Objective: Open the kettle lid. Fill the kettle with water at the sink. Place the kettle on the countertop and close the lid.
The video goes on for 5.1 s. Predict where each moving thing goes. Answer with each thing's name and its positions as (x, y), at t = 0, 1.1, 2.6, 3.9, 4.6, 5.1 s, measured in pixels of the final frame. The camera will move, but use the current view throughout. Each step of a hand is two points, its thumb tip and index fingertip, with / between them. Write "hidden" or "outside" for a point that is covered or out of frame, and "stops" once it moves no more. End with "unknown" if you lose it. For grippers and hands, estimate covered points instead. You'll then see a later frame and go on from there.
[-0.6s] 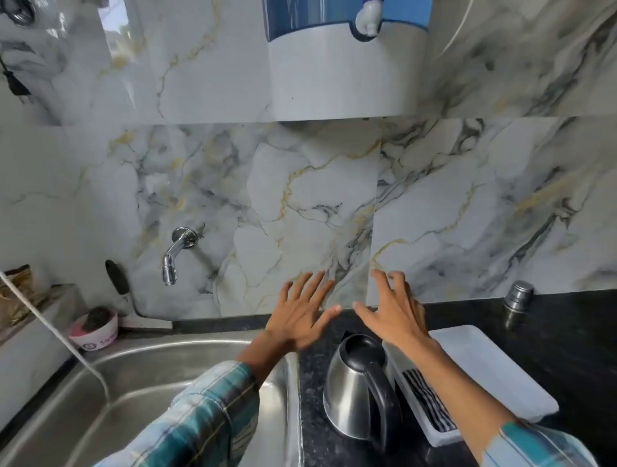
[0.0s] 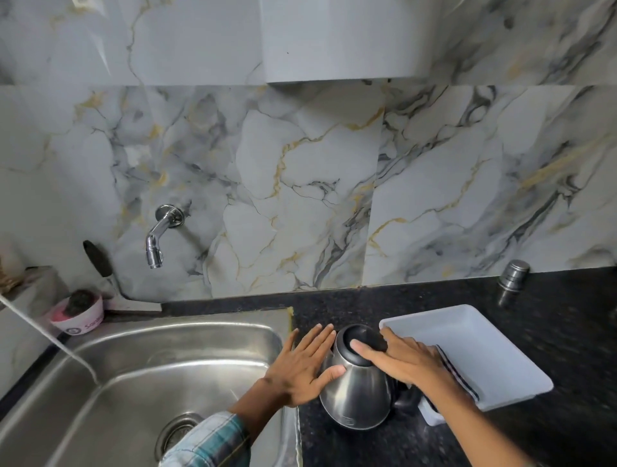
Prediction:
stainless steel kettle with black lid and handle: (358, 380) (153, 323) (144, 321) (193, 323) (326, 358) (344, 359)
left hand: (343, 367)/(335, 329) (162, 250)/(147, 258) (152, 256)/(150, 227) (155, 262)/(154, 260) (318, 333)/(313, 316) (352, 342)/(321, 308)
right hand: (356, 341)/(380, 335) (187, 269)/(201, 275) (178, 258)/(191, 266) (225, 261)/(251, 279) (363, 352)/(368, 348) (426, 347)/(429, 346)

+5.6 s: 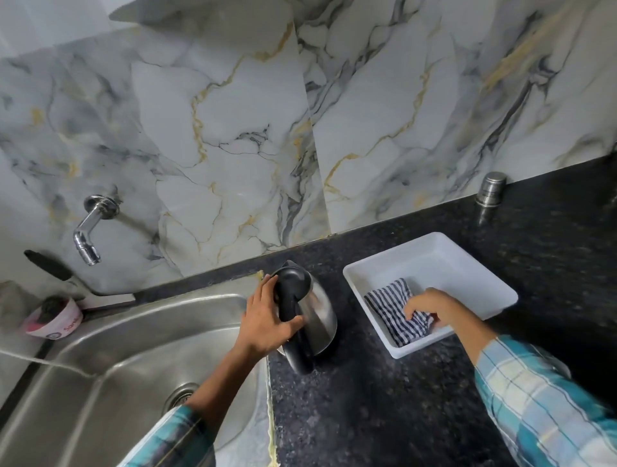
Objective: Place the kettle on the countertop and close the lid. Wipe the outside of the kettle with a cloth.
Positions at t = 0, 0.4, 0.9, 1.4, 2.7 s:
stainless steel kettle with black lid and handle: (303, 314) (302, 313) (286, 312) (297, 312) (304, 317)
black and white checked cloth: (397, 312) (397, 285) (310, 306) (315, 282) (356, 286)
left hand: (307, 317)/(277, 275) (291, 319)/(277, 273) (276, 279)/(265, 265) (276, 280)/(268, 267) (288, 283)/(267, 273)
right hand: (409, 320)/(412, 316) (402, 291)/(399, 273) (295, 338)/(308, 304) (314, 281)/(307, 275) (374, 276)/(366, 271)

